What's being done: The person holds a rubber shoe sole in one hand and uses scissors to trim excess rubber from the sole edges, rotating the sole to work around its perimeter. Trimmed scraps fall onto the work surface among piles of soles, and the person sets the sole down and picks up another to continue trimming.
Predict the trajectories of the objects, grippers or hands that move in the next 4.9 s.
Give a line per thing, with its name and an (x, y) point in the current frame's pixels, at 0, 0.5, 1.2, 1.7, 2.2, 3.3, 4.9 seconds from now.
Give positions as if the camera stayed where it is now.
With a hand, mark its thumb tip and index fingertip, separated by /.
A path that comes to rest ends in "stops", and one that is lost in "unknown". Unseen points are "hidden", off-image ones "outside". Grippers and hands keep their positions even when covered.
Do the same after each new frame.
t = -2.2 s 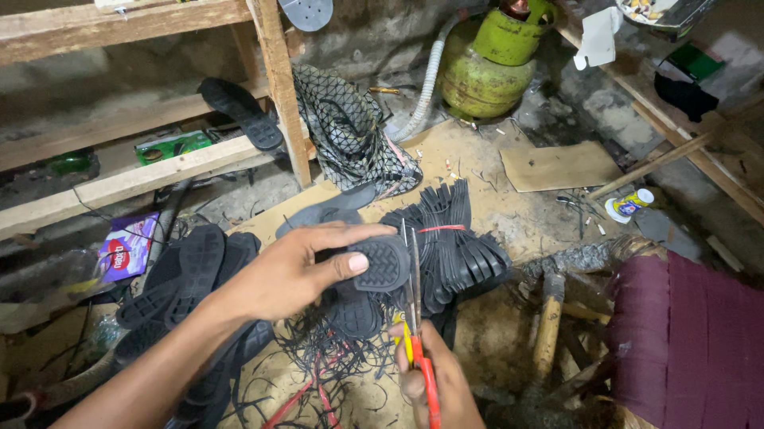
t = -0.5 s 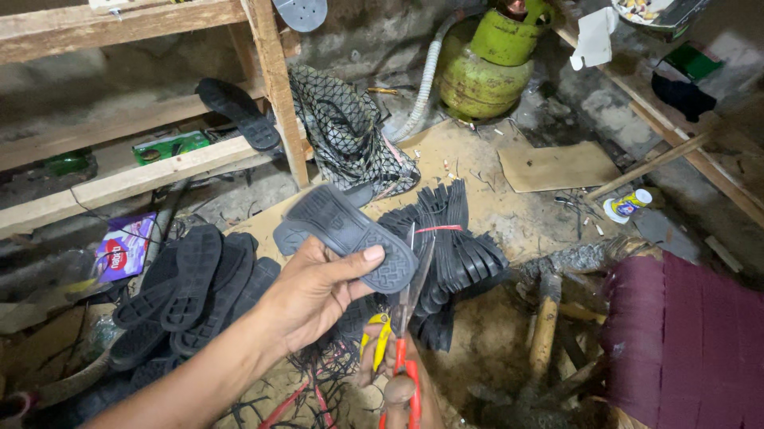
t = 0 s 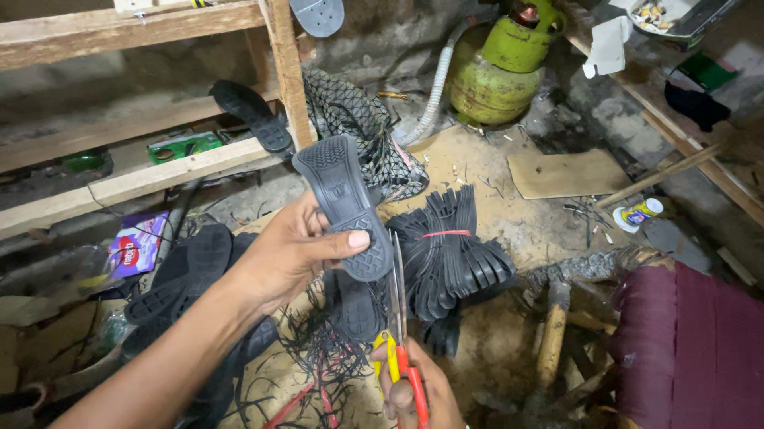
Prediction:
dark grey rubber shoe sole: (345, 207) (342, 204) (367, 229) (364, 227) (379, 249) (353, 270) hidden
scissors with red and yellow handles: (399, 334) (396, 336) (403, 336) (403, 333) (415, 333) (424, 303) (379, 305)
left hand: (363, 241)/(363, 206) (360, 260)/(371, 198) (374, 267)/(387, 231) (378, 252)/(379, 220) (390, 270)/(391, 226) (357, 280)/(369, 257) (398, 428)/(421, 405)
right hand: (401, 387)/(377, 357) (404, 391)/(380, 356) (390, 378)/(383, 353) (409, 376)/(380, 342) (411, 370)/(384, 332) (421, 330)/(400, 322) (385, 298)/(358, 326)

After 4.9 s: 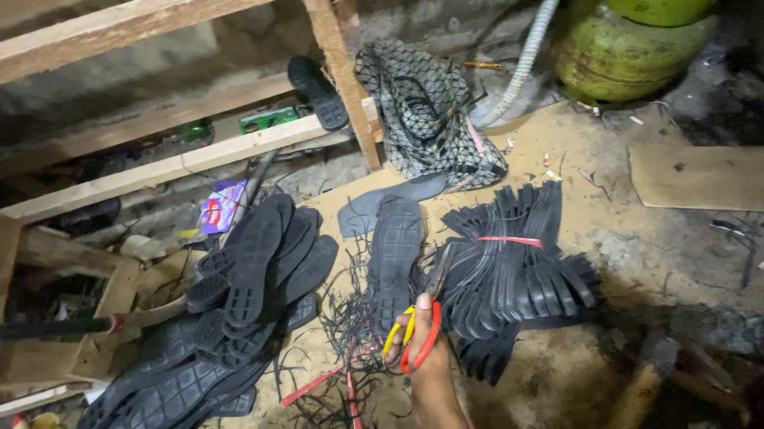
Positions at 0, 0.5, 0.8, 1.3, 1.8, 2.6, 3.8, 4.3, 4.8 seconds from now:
scissors with red and yellow handles: (424, 305) (421, 300) (417, 301) (396, 296) (385, 292) (391, 302) (356, 248) (402, 216) (462, 200)
left hand: outside (385, 313)/(408, 283) (353, 280)/(359, 265) (423, 284)/(411, 246) (396, 291)/(397, 273) (409, 276)/(419, 276) (345, 201)/(369, 187) (268, 162)/(297, 142) outside
right hand: (430, 299)/(400, 321) (421, 296)/(395, 318) (407, 296)/(392, 320) (391, 310)/(395, 304) (383, 330)/(398, 302) (412, 356)/(431, 324) (457, 296)/(481, 249) (450, 249)/(461, 205) (452, 201)/(470, 172)

